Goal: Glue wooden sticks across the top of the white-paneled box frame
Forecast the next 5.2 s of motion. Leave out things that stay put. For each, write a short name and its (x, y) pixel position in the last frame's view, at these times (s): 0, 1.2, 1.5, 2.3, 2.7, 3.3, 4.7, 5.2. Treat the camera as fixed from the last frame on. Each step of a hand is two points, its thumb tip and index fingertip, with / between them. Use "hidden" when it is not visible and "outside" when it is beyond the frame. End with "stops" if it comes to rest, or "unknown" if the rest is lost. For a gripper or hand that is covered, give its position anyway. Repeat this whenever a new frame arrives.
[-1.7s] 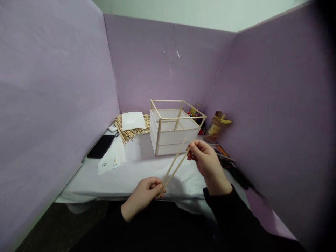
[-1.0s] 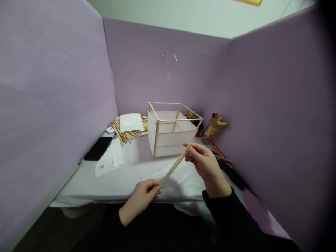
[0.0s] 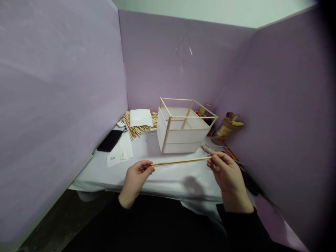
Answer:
wooden stick with dark mark: (182, 161) (181, 161) (180, 162) (172, 164) (170, 170) (175, 169) (175, 174) (172, 174)
plain wooden stick: (182, 162) (181, 163) (180, 163) (172, 165) (170, 172) (99, 116) hidden hidden
left hand: (154, 168)/(152, 163) (147, 166)/(147, 164) (146, 166)/(145, 163) (147, 163)/(146, 163) (146, 168)/(147, 167) (82, 124)/(83, 120) (146, 129)/(148, 131) (102, 132)/(94, 136)
right hand: (211, 155)/(213, 155) (216, 159)/(217, 157) (215, 161)/(218, 159) (199, 165)/(198, 164) (192, 172)/(191, 173) (197, 167)/(197, 171) (196, 170)/(196, 175) (202, 168)/(201, 170)

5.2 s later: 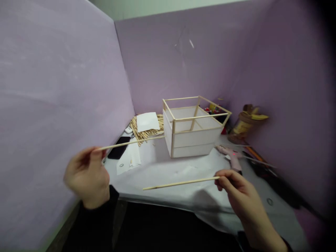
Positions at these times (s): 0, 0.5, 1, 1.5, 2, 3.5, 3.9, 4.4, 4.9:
wooden stick with dark mark: (182, 183) (206, 197) (181, 199) (194, 166) (196, 168) (188, 168) stops
plain wooden stick: (131, 143) (159, 173) (183, 177) (198, 155) (194, 166) (188, 169) stops
left hand: (102, 147)/(96, 151) (126, 154)/(124, 151) (184, 143)/(182, 134) (171, 161)/(176, 162) (167, 181)/(169, 171) (160, 172)/(158, 172) (160, 172)/(158, 172) (156, 174)/(155, 170) (153, 172)/(153, 169)
right hand: (217, 177)/(216, 179) (233, 167)/(231, 169) (180, 145)/(180, 146) (219, 146)/(219, 145) unknown

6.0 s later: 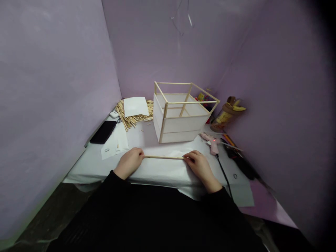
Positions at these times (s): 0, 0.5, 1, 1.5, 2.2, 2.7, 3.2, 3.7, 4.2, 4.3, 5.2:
pink hot glue gun: (212, 141) (212, 141) (212, 141) (205, 146) (190, 156) (134, 160) (127, 159) (126, 160) (128, 160) (129, 160) (136, 160)
left hand: (142, 155)/(143, 158) (144, 155)/(146, 153) (145, 155)/(146, 158) (145, 157)/(147, 159) (139, 152)/(142, 150) (131, 150)/(134, 149) stops
right hand: (185, 157)/(183, 157) (185, 154)/(182, 155) (191, 152)/(188, 152) unknown

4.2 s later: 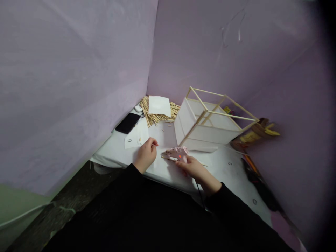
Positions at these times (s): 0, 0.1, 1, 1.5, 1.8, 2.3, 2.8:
pink hot glue gun: (178, 154) (179, 154) (185, 156) (190, 157) (193, 159) (199, 161) hidden
right hand: (174, 162)/(174, 163) (175, 162)/(175, 163) (181, 164)/(183, 167) (185, 166)/(188, 169) (188, 167)/(191, 170) (193, 168)/(197, 173) unknown

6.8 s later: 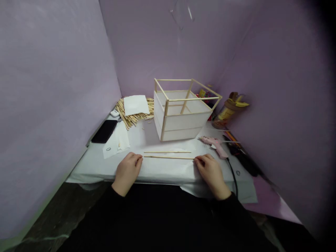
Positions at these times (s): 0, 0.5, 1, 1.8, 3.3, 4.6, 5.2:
left hand: (141, 158)/(142, 158) (142, 158)/(143, 156) (143, 158)/(145, 153) (141, 158)/(145, 150) (140, 158)/(145, 153) (160, 152)/(162, 151) (161, 151)/(162, 152)
right hand: (196, 159)/(194, 160) (196, 159)/(193, 159) (195, 158)/(192, 156) (194, 157)/(191, 153) (194, 158)/(191, 153) (175, 152)/(174, 153) (175, 152)/(174, 154)

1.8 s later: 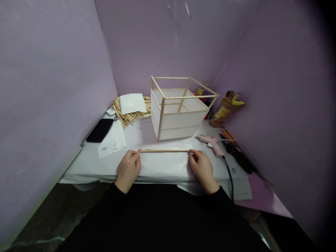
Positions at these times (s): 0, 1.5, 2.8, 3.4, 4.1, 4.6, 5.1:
wooden stick with dark mark: (165, 150) (165, 151) (165, 150) (164, 151) (165, 154) (162, 150) (165, 157)
plain wooden stick: (165, 151) (165, 151) (165, 152) (164, 152) (165, 154) (162, 151) (165, 158)
left hand: (138, 157)/(142, 149) (137, 157)/(142, 152) (157, 151)/(160, 149) (158, 150)/(159, 151) (157, 156)/(160, 152) (152, 151)/(154, 152) (150, 156)/(153, 155)
right hand: (191, 155)/(188, 151) (191, 156)/(188, 151) (172, 151)/(171, 152) (172, 151)/(171, 152) (175, 156)/(173, 154) (174, 153)/(170, 151) (180, 158)/(176, 158)

